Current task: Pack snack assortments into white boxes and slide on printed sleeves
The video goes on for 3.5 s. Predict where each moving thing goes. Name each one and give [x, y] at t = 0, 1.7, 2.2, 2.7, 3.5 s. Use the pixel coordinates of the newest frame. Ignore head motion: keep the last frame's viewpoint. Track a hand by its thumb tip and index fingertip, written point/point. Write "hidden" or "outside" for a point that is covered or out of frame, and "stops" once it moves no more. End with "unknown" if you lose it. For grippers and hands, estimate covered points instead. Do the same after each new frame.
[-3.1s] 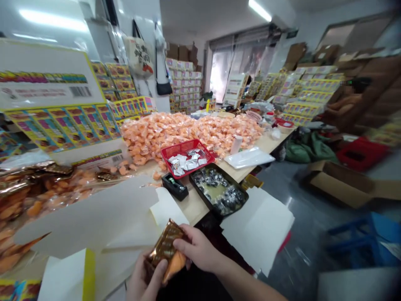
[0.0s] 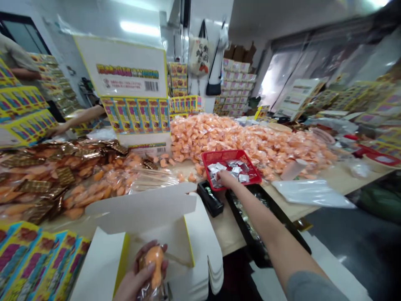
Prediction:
gold foil packet with wrapped orange drumstick candy: hidden hidden hidden [142, 275] [124, 275]
red sauce sachet: hidden hidden hidden [236, 173] [173, 247]
right hand: [215, 181]/[216, 177] [238, 167]/[238, 168] [243, 168]/[244, 169] [237, 171]/[236, 171] [178, 255]/[169, 237]

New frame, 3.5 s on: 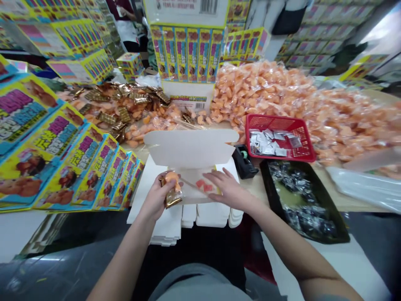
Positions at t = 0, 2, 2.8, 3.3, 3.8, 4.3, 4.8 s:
gold foil packet with wrapped orange drumstick candy: [172, 187] [187, 185] [169, 186] [169, 190] [190, 187] [195, 189] [165, 191]
small wrapped orange candy: hidden [218, 149] [204, 186] [198, 180] [203, 180] [208, 180] [208, 180]
left hand: [178, 178]/[172, 174] [189, 175]/[187, 173] [175, 178]/[169, 172] [175, 184]/[171, 175] [194, 184]/[194, 176] [201, 184]/[200, 178] [174, 184]/[168, 175]
right hand: [210, 191]/[204, 177] [224, 134]/[226, 130] [201, 178]/[203, 171] [206, 187]/[203, 189] [207, 186]/[207, 188] [282, 144]/[280, 142] [263, 146]/[265, 143]

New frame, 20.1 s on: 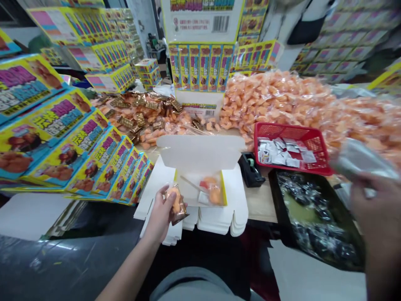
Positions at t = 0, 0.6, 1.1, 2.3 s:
gold foil packet with wrapped orange drumstick candy: [176, 204] [162, 201] [185, 182] [191, 185]
left hand: [176, 190]/[171, 186] [153, 189]/[158, 185] [170, 171]/[168, 168] [171, 153]/[165, 155]

